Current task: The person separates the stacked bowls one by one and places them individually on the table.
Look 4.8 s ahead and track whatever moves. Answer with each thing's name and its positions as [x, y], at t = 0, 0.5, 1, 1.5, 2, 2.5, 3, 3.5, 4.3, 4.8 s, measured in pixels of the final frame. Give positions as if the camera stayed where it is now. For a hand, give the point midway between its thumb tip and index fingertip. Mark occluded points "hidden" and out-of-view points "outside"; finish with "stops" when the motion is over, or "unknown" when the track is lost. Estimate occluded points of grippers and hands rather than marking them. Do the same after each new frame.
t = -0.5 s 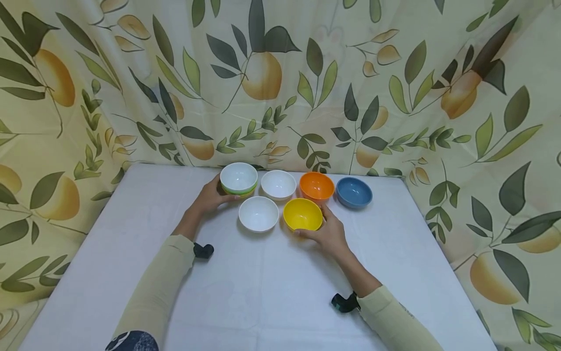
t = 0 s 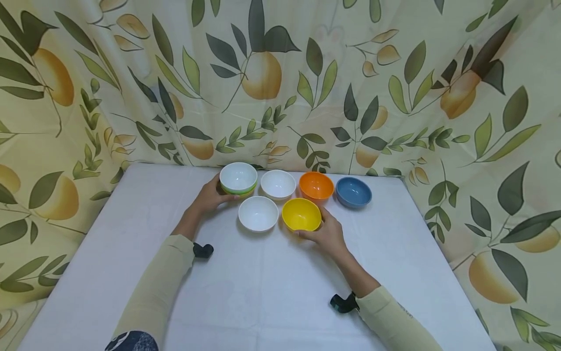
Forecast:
white bowl: [238, 176] [238, 176] [238, 176] [238, 176] [237, 176] [237, 174] [238, 168] [240, 171] [259, 189] [279, 196]
right hand: [315, 216] [311, 196] [279, 176] [258, 171] [250, 180] [249, 177] [249, 171] [251, 174] [270, 190] [290, 199]

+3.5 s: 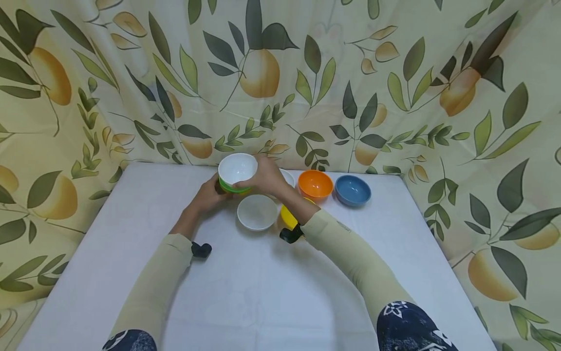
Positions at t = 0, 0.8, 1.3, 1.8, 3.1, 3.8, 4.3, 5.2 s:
white bowl: [238, 170] [257, 188] [278, 195] [304, 200] [341, 211] stops
right hand: [250, 172] [269, 189] [289, 197] [317, 202] [353, 214] [352, 217] [354, 209] [302, 195]

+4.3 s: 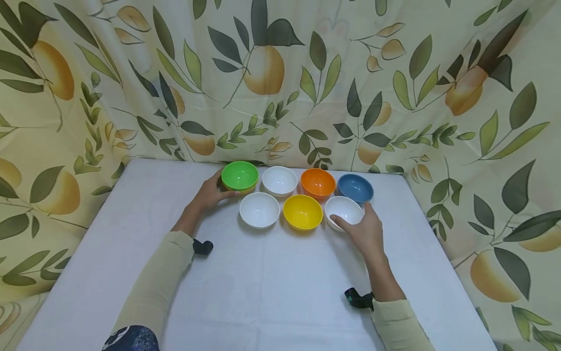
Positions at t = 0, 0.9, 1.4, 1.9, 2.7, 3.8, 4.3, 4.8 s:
green bowl: [239, 175] [239, 175] [239, 175] [238, 176] [237, 176] [254, 169] [283, 169] [319, 177]
right hand: [357, 208] [305, 194] [266, 174] [252, 179] [251, 182] [264, 174] [297, 172] [333, 180]

